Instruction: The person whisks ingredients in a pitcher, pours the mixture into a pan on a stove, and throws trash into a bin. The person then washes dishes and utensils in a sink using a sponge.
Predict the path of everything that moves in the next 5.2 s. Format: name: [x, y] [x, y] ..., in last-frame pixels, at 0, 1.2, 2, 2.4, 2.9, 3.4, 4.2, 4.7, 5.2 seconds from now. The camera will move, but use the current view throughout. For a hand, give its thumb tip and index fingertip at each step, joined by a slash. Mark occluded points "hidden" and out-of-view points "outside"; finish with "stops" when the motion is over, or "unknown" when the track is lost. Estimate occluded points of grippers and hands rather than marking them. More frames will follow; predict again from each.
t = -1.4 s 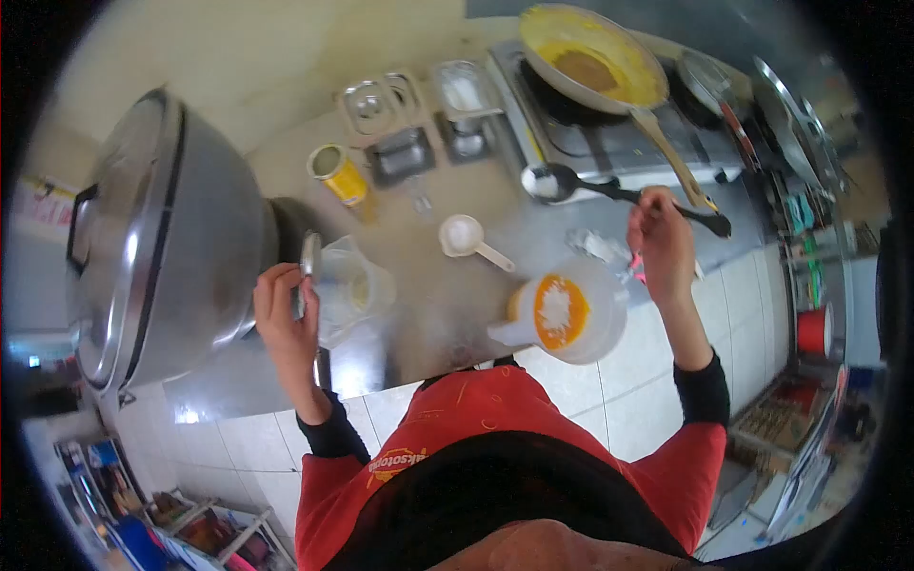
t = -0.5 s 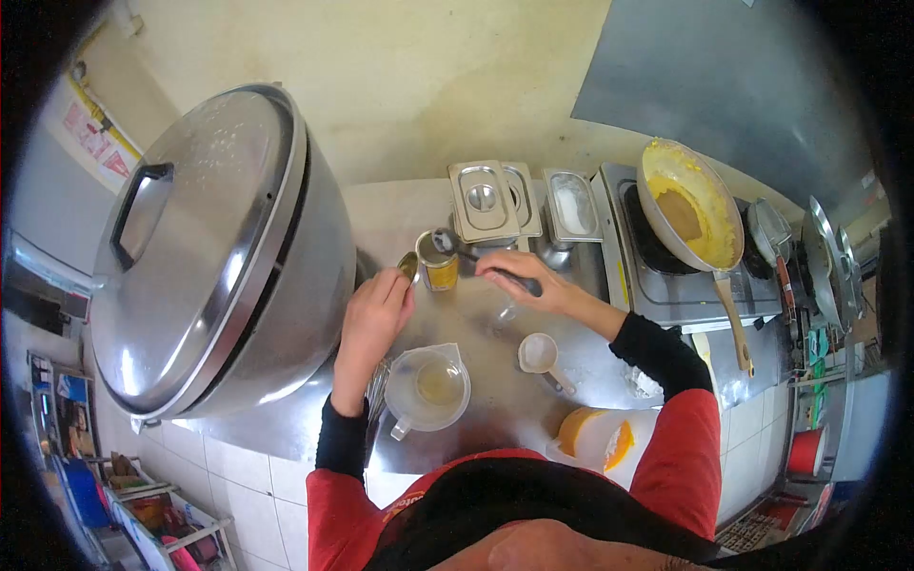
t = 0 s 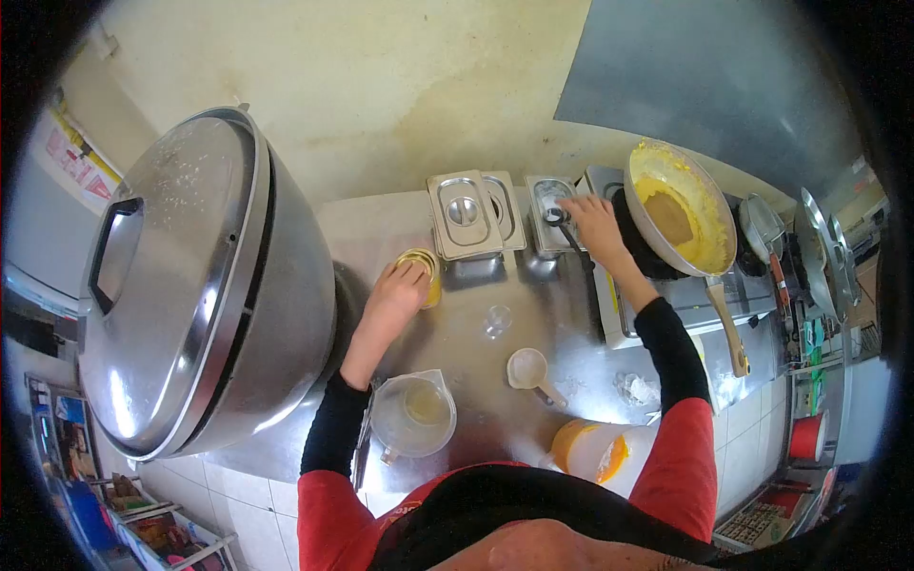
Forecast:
round gold can lid: [416, 264] [446, 269] stops
small rectangular steel lid: [498, 210] [556, 212] [564, 214] stops
steel whisk: [363, 435] [363, 435] [370, 459] [400, 534] [656, 562] [693, 480] [694, 491] [699, 511] [709, 524]
plastic pitcher with egg mixture: [600, 454] [600, 454] [600, 454] [600, 454] [600, 454] [615, 455] [686, 500] [689, 505] [679, 511]
left hand: [422, 289]/[421, 281] [432, 316]/[421, 258] [375, 469]/[351, 468] [425, 545]/[422, 548] [627, 570]/[632, 554] [590, 468]/[583, 478] [693, 490]/[681, 490] [706, 494]/[696, 492] [704, 496]/[694, 493]
right hand: [582, 222]/[567, 204] [568, 208]/[575, 192] [746, 440]/[744, 425] [702, 528]/[697, 527] [672, 550]/outside [752, 463]/[750, 447] [709, 482]/[702, 491] [719, 496]/[715, 509] [748, 506]/[737, 523]

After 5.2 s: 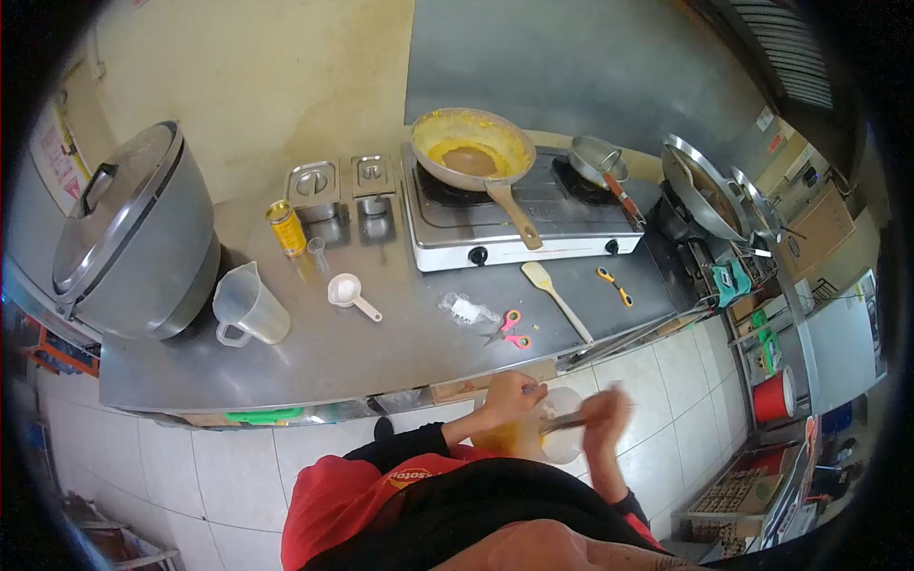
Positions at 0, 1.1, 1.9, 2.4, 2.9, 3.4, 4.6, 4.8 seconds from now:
steel whisk: [560, 423] [547, 434] [570, 413] [549, 416] [537, 419] [524, 415] [521, 414] [535, 418]
plastic pitcher with egg mixture: [534, 427] [532, 432] [527, 425] [524, 429] [518, 420] [510, 420] [492, 425] [500, 431]
left hand: [542, 390]/[532, 391] [546, 395]/[539, 397] [536, 387]/[521, 393] [535, 391]/[522, 398] [532, 379]/[520, 388] [517, 382]/[506, 388] [503, 384]/[495, 391] [507, 389]/[495, 396]
right hand: [605, 386]/[599, 412] [573, 404]/[567, 418] [594, 391]/[584, 410] [592, 394]/[583, 412] [563, 394]/[555, 415] [548, 387]/[544, 404] [559, 388]/[549, 403] [580, 389]/[559, 411]

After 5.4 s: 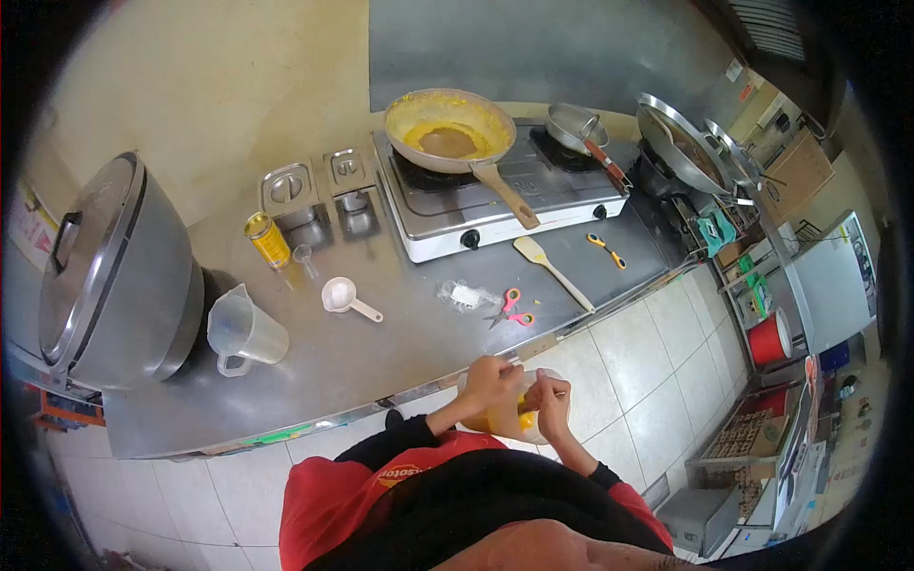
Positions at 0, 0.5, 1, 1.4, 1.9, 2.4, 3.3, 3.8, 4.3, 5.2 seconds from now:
steel whisk: [528, 405] [529, 397] [512, 406] [488, 399] [461, 432] [444, 474] [424, 483] [434, 443] [439, 402] [383, 428]
plastic pitcher with egg mixture: [514, 407] [516, 398] [514, 407] [485, 412] [454, 449] [440, 487] [423, 499] [429, 461] [431, 422] [388, 447]
left hand: [524, 371]/[514, 376] [514, 360]/[503, 369] [475, 390]/[478, 391] [441, 417]/[438, 428] [412, 460]/[417, 468] [404, 503]/[409, 512] [385, 522]/[390, 536] [382, 491]/[389, 505] [371, 454]/[383, 465] [355, 483]/[365, 499]
right hand: [544, 373]/[543, 398] [538, 369]/[539, 389] [544, 306]/[532, 301] [472, 240]/[476, 243] [474, 243]/[480, 231] [461, 251]/[482, 240] [480, 237]/[494, 236] [513, 186]/[513, 208] [540, 178]/[546, 182] [458, 251]/[464, 243]

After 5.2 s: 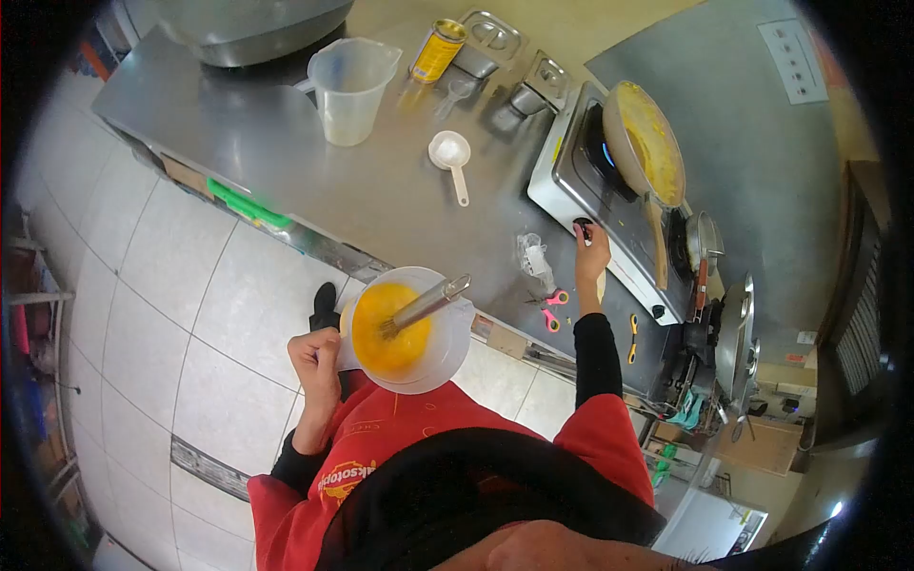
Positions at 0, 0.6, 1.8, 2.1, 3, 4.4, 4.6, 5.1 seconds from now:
steel whisk: [421, 307] [399, 314] [397, 325] [398, 325] [400, 322] [398, 380] [411, 365] [427, 417]
plastic pitcher with egg mixture: [407, 330] [388, 338] [383, 347] [385, 347] [387, 343] [386, 364] [388, 347] [418, 409]
left hand: [334, 336]/[323, 361] [328, 354]/[324, 373] [340, 366]/[334, 380] [343, 368]/[337, 380] [345, 360]/[338, 377] [397, 353]/[390, 356] [388, 346]/[380, 347] [426, 382]/[417, 381]
right hand: [577, 227]/[587, 227] [575, 223]/[583, 229] [575, 223]/[582, 230] [576, 223]/[583, 231] [582, 226]/[594, 231] [436, 388]/[426, 401] [444, 374]/[425, 386] [461, 420]/[448, 427]

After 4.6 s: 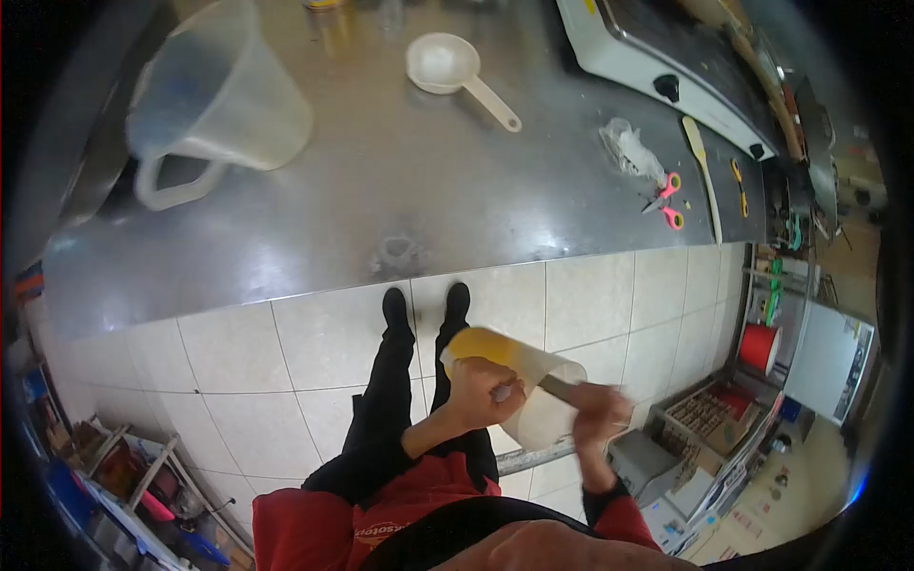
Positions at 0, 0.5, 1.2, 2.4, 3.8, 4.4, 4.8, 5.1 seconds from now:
steel whisk: [557, 388] [603, 453] [634, 485] [664, 472] [714, 513] [723, 455] [789, 402] [804, 364]
plastic pitcher with egg mixture: [520, 385] [593, 456] [607, 451] [641, 428] [676, 488] [719, 451] [767, 389] [781, 357]
left hand: [520, 385]/[510, 388] [594, 430]/[579, 423] [633, 416]/[606, 405] [658, 386]/[628, 391] [706, 461]/[694, 454] [738, 431]/[728, 427] [777, 370]/[768, 368] [788, 336]/[781, 336]
right hand: [603, 388]/[583, 403] [642, 439]/[628, 448] [698, 459]/[664, 487] [712, 446]/[684, 467] [729, 510]/[713, 517] [733, 452]/[721, 458] [796, 403]/[790, 408] [809, 371]/[806, 375]

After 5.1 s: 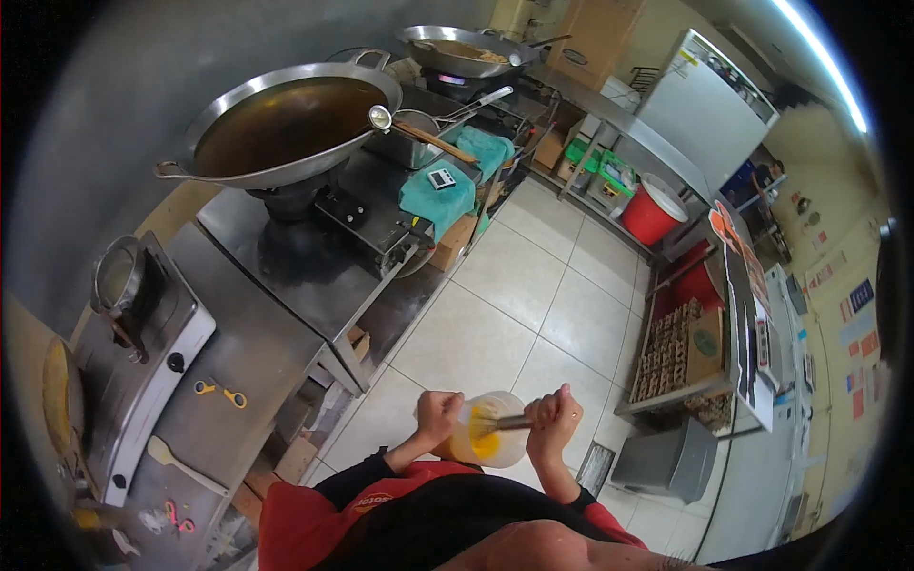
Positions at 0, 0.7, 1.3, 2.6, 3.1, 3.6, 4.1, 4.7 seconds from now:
steel whisk: [511, 423] [543, 280] [566, 256] [512, 285] [443, 482] outside outside hidden
plastic pitcher with egg mixture: [487, 431] [533, 290] [544, 284] [493, 304] [405, 460] outside outside hidden
left hand: [462, 396]/[452, 410] [507, 279]/[507, 289] [517, 270]/[515, 277] [460, 303]/[465, 318] [377, 502]/[397, 507] outside outside unknown
right hand: [564, 388]/[552, 417] [536, 257]/[546, 275] [567, 229]/[572, 252] [501, 266]/[514, 281] [493, 438]/[502, 439] outside outside unknown

